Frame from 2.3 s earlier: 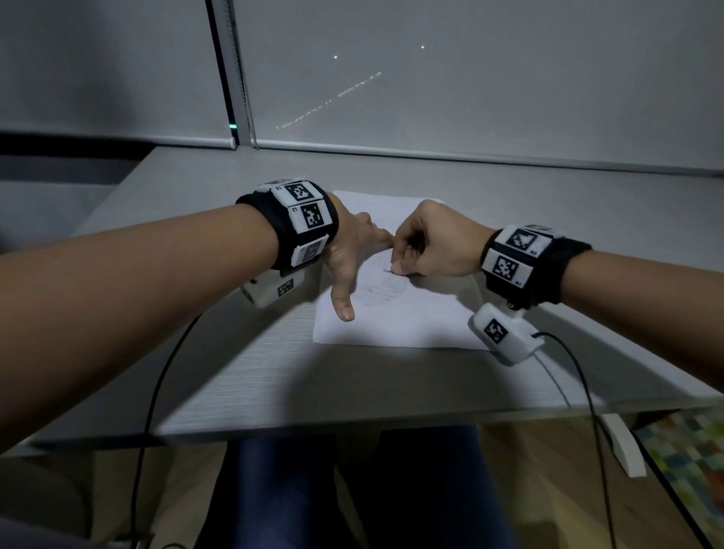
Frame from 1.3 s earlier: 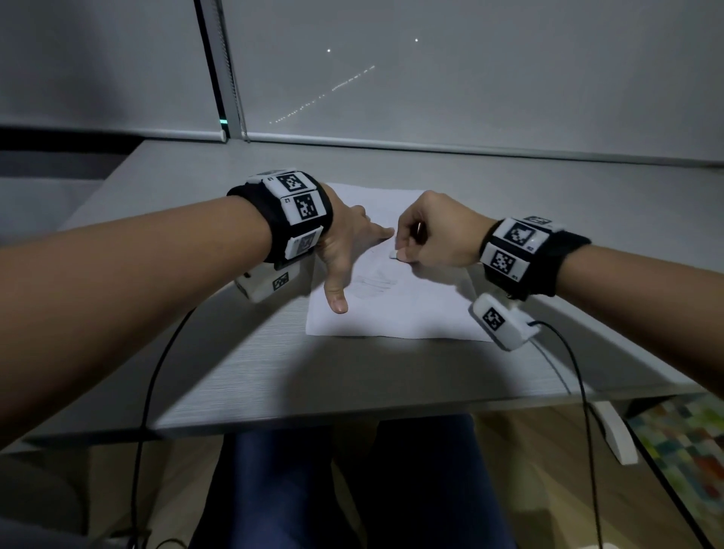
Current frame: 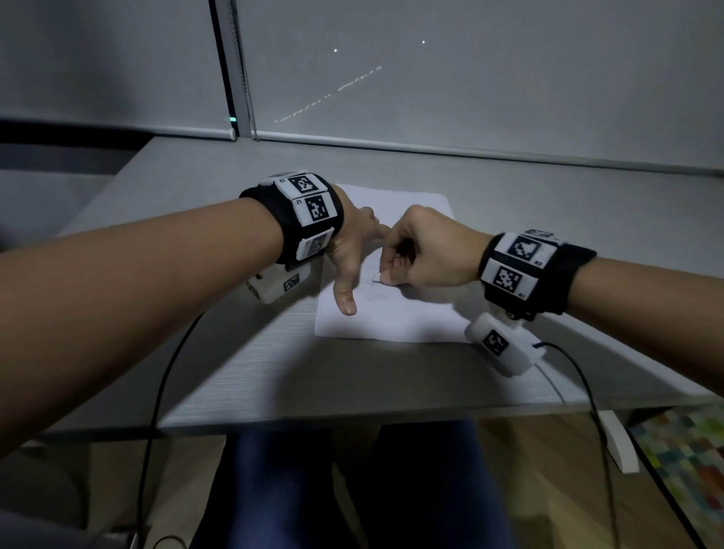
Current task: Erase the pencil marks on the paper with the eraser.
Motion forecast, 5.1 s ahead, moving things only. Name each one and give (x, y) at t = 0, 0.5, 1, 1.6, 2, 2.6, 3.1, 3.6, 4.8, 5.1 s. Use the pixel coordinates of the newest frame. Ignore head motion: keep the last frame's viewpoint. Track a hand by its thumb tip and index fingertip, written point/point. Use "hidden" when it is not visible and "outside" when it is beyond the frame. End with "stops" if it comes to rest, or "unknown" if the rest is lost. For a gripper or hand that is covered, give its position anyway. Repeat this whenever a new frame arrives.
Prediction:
white sheet of paper: (396, 283) (396, 283) (396, 283) (360, 293) (355, 302) (335, 304) stops
small white eraser with dark sleeve: (379, 278) (372, 264) (399, 283) (426, 254) (443, 256) (413, 252) (377, 279) (371, 265) (388, 254) (395, 251)
left hand: (346, 313)/(385, 241) (359, 324)/(375, 241) (355, 315)/(374, 219) (361, 285)/(353, 227) (367, 300)/(396, 229) (371, 314)/(403, 230) (374, 315)/(405, 264) (372, 315)/(397, 253) (363, 315)/(399, 239) (364, 314)/(397, 230)
right hand: (387, 278)/(390, 277) (382, 262)/(384, 264) (402, 282)/(411, 281) (423, 257)/(434, 253) (446, 258)/(451, 255) (423, 250)/(425, 254) (385, 275)/(390, 277) (385, 258)/(385, 266) (401, 253)/(403, 259) (404, 240)/(405, 249)

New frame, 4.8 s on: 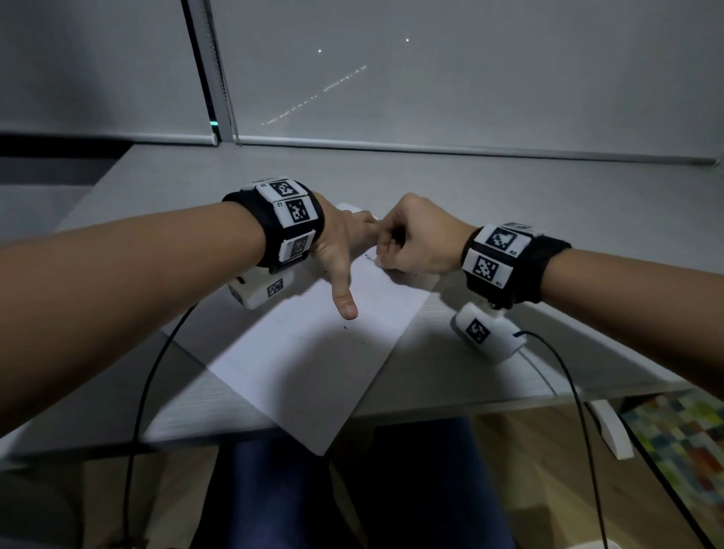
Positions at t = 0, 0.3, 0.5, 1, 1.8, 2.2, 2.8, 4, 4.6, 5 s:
small white eraser with dark sleeve: (373, 255) (380, 251) (369, 250) (378, 247) (402, 248) (398, 256) (395, 254) (402, 270) (412, 254) (409, 261)
left hand: (350, 318)/(385, 239) (351, 316)/(382, 230) (353, 318)/(380, 236) (353, 317)/(381, 230) (376, 317)/(404, 239) (378, 318)/(403, 241) (376, 315)/(402, 237) (400, 323)/(415, 244) (404, 327)/(413, 237) (403, 325)/(409, 235)
right hand: (386, 253)/(389, 259) (389, 240)/(390, 249) (383, 243)/(381, 253) (387, 243)/(388, 250) (409, 246)/(414, 250) (405, 254)/(411, 257) (402, 255)/(406, 257) (408, 270)/(415, 269) (422, 253)/(424, 257) (419, 258)/(422, 262)

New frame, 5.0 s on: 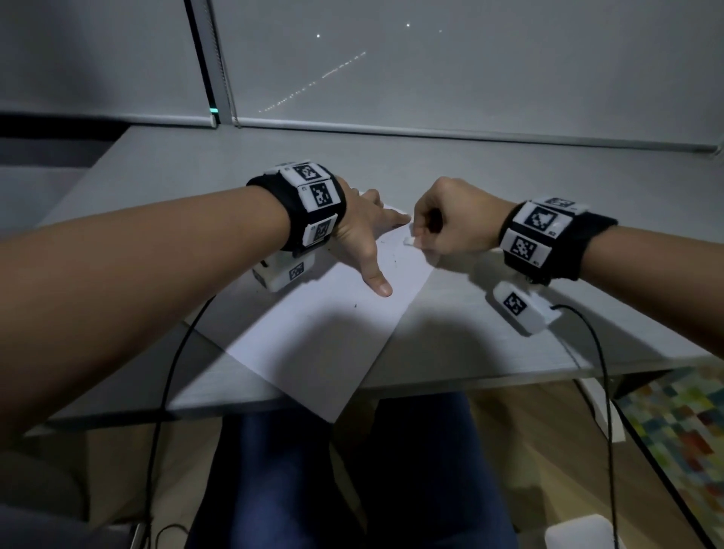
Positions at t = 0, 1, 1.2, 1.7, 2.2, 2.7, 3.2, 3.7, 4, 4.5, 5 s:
white sheet of paper: (330, 288) (362, 246) (354, 260) (354, 260) (354, 260) (354, 260) (361, 251) (348, 269) (348, 269) (348, 269) (356, 261)
small white eraser with dark sleeve: (411, 241) (399, 240) (343, 242) (319, 265) (323, 235) (339, 267) (359, 250) (296, 246) (288, 251) (288, 262) (443, 195)
left hand: (405, 301)/(411, 216) (301, 301)/(315, 209) (304, 303)/(318, 213) (298, 300)/(321, 221) (323, 283)/(324, 212) (320, 298)/(326, 213) (318, 296)/(310, 207) (297, 304)/(308, 220) (297, 303)/(306, 225) (299, 307)/(308, 234) (276, 306)/(300, 214)
right hand: (421, 239)/(423, 242) (406, 242)/(415, 244) (357, 240)/(361, 240) (327, 263)/(327, 260) (345, 229)/(336, 233) (342, 266)/(342, 258) (368, 250)/(363, 247) (304, 249)/(310, 248) (307, 243)/(311, 245) (305, 255)/(308, 258) (440, 199)/(447, 200)

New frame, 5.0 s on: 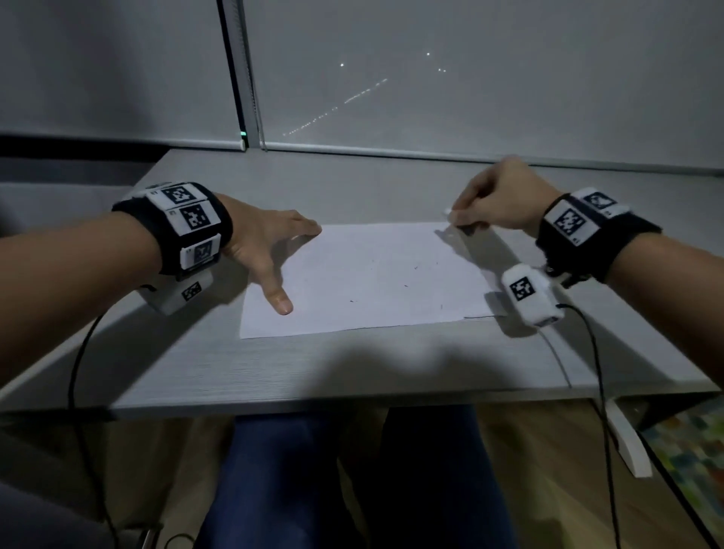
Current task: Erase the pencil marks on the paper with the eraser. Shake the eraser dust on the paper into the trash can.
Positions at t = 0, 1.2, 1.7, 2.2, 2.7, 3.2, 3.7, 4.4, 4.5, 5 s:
white sheet of paper: (368, 275) (364, 277) (364, 277) (364, 277) (364, 277) (362, 284) (370, 282) (391, 213) (437, 206) outside
small white eraser with dark sleeve: (451, 215) (420, 271) (416, 272) (497, 258) (503, 268) stops
left hand: (292, 315)/(317, 231) (400, 288)/(405, 234) (397, 288)/(405, 233) (387, 285)/(396, 233) (371, 238)/(374, 233) (291, 261)/(246, 237) (274, 262)/(242, 260) (273, 239)/(245, 234) (309, 220)/(281, 210) (652, 317)/(633, 324)
right hand: (449, 219)/(456, 221) (428, 273)/(426, 267) (424, 272)/(422, 268) (492, 257)/(500, 253) (443, 244)/(477, 256) (435, 278)/(476, 279) (475, 263)/(475, 270) (507, 233)/(512, 230) (557, 230)/(563, 220) outside

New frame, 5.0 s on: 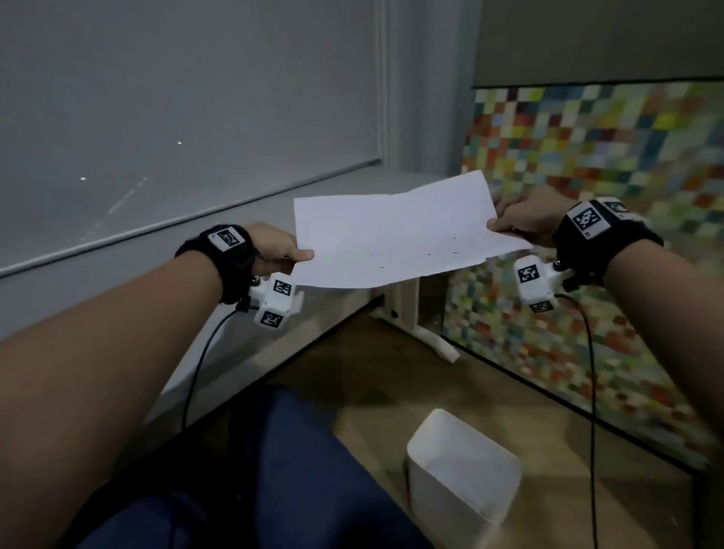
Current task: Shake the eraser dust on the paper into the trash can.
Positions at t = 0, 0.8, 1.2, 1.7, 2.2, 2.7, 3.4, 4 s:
white sheet of paper: (398, 234) (450, 384) (419, 414) (427, 435) (433, 425) (424, 421) (422, 421) (418, 425)
left hand: (304, 257)/(301, 266) (373, 396)/(372, 395) (356, 421)/(350, 418) (382, 440)/(370, 433) (389, 421)/(381, 416) (380, 420)/(373, 423) (373, 419)/(371, 420) (369, 417)/(368, 419)
right hand: (484, 227)/(495, 227) (530, 393)/(532, 395) (490, 429)/(491, 431) (461, 435)/(460, 442) (408, 439)/(398, 438) (413, 445)/(407, 448) (421, 446)/(414, 433) (410, 447)/(400, 437)

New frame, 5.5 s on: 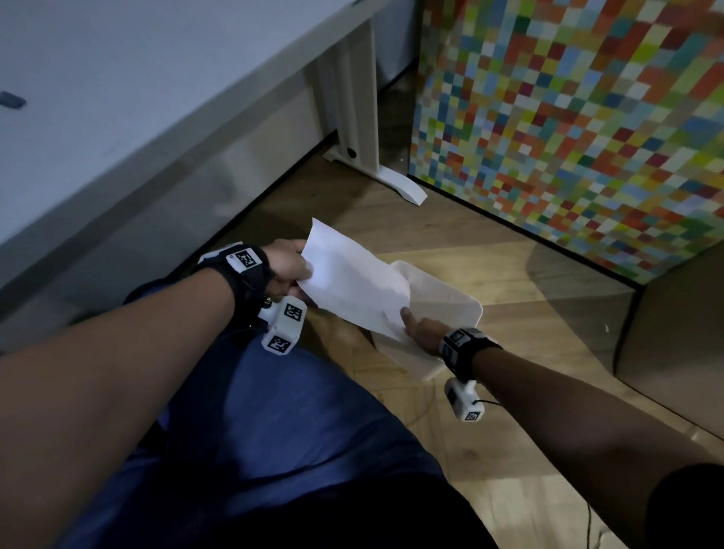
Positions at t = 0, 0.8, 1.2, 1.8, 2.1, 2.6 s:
white sheet of paper: (356, 283) (366, 279) (366, 288) (364, 233) (187, 74) outside
left hand: (304, 282)/(326, 262) (300, 270)/(315, 249) (314, 278)/(298, 262) (296, 212)/(268, 181) outside outside
right hand: (400, 308)/(407, 324) (419, 296)/(429, 310) (421, 303)/(430, 314) (439, 261)/(439, 269) (369, 69)/(375, 84) outside

